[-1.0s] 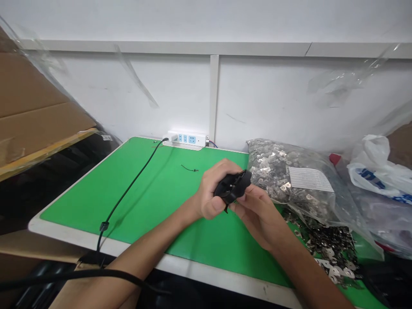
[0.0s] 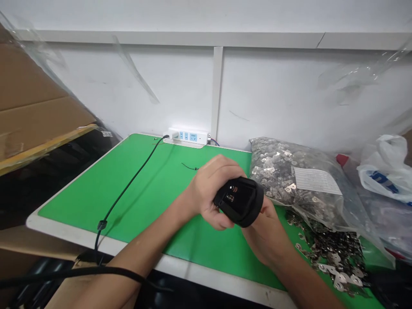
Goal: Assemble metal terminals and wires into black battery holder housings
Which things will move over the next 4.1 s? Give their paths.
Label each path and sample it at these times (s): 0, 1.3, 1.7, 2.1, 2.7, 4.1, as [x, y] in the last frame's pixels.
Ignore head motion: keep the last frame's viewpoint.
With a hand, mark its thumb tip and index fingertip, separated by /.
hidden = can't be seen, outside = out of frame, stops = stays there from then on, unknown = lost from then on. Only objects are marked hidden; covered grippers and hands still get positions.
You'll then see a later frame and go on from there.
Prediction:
black battery holder housing: [240, 201] [240, 206] [240, 204] [239, 204] [233, 173] [236, 184]
left hand: [225, 251]/[247, 182] [229, 253]/[247, 185] [221, 259]/[245, 182] [216, 251]/[245, 183] [222, 171]/[244, 165] [233, 166]/[242, 177]
right hand: [235, 202]/[233, 200] [230, 209]/[229, 192] [233, 200]/[231, 186] [234, 203]/[230, 192] [243, 186]/[236, 185] [241, 182]/[240, 187]

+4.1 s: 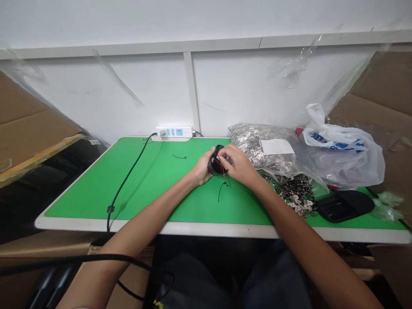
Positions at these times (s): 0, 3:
left hand: [214, 148]/[222, 154] [209, 149]/[224, 145]
right hand: [221, 157]/[220, 161] [229, 146]/[216, 163]

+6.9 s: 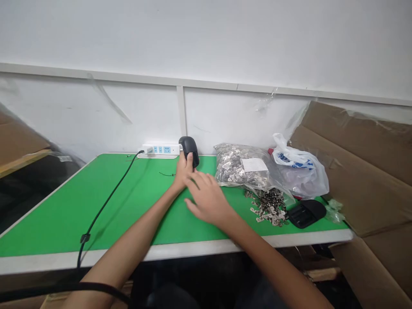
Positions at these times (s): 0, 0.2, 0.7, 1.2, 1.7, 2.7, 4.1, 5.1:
black battery holder housing: [189, 151] [192, 149] [201, 154] [202, 158] [202, 158] [199, 152] [199, 154] [203, 168]
small metal terminal plate: hidden hidden hidden hidden [237, 174] [209, 170] hidden hidden
left hand: [192, 153]/[193, 151] [194, 150]/[196, 152] [206, 166]/[205, 157] [197, 156]/[208, 159] [199, 156]/[207, 162] [210, 169]/[207, 153] [209, 170]/[205, 157] [198, 171]/[208, 173]
right hand: [185, 198]/[184, 180] [236, 193]/[238, 193] [243, 197]/[245, 200] [250, 200]/[247, 198] [237, 185]/[234, 183] [207, 168]/[215, 158] [209, 172]/[207, 160] [206, 177]/[204, 175]

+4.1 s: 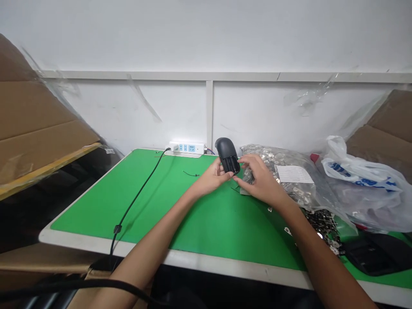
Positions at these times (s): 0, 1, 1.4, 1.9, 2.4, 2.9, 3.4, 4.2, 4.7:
black battery holder housing: [227, 155] [231, 172] [231, 173] [229, 173] [225, 175] [224, 177] [223, 178] [224, 170] [242, 187]
left hand: [238, 175]/[233, 159] [225, 175]/[236, 177] [232, 175]/[236, 177] [226, 160]/[237, 173] [221, 161]/[233, 177] [218, 165]/[233, 174] [217, 166]/[230, 174] [213, 159]/[232, 172] [234, 172]/[253, 191]
right hand: [237, 177]/[236, 163] [234, 183]/[232, 181] [236, 183]/[232, 182] [234, 185]/[231, 185] [224, 190]/[222, 189] [222, 192]/[221, 190] [221, 193]/[220, 191] [225, 192]/[232, 163] [258, 157]/[238, 163]

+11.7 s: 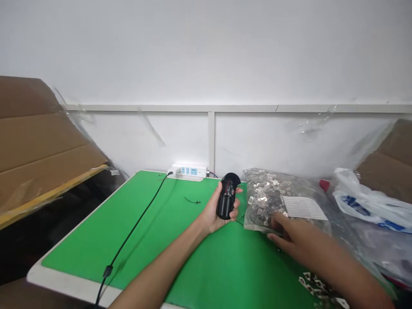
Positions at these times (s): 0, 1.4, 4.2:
black battery holder housing: [227, 196] [227, 189] [278, 202]
left hand: [220, 179]/[240, 190] [223, 185]/[233, 186] [267, 201]/[263, 199]
right hand: [275, 233]/[279, 235] [277, 249]/[266, 237] [291, 191]/[259, 198]

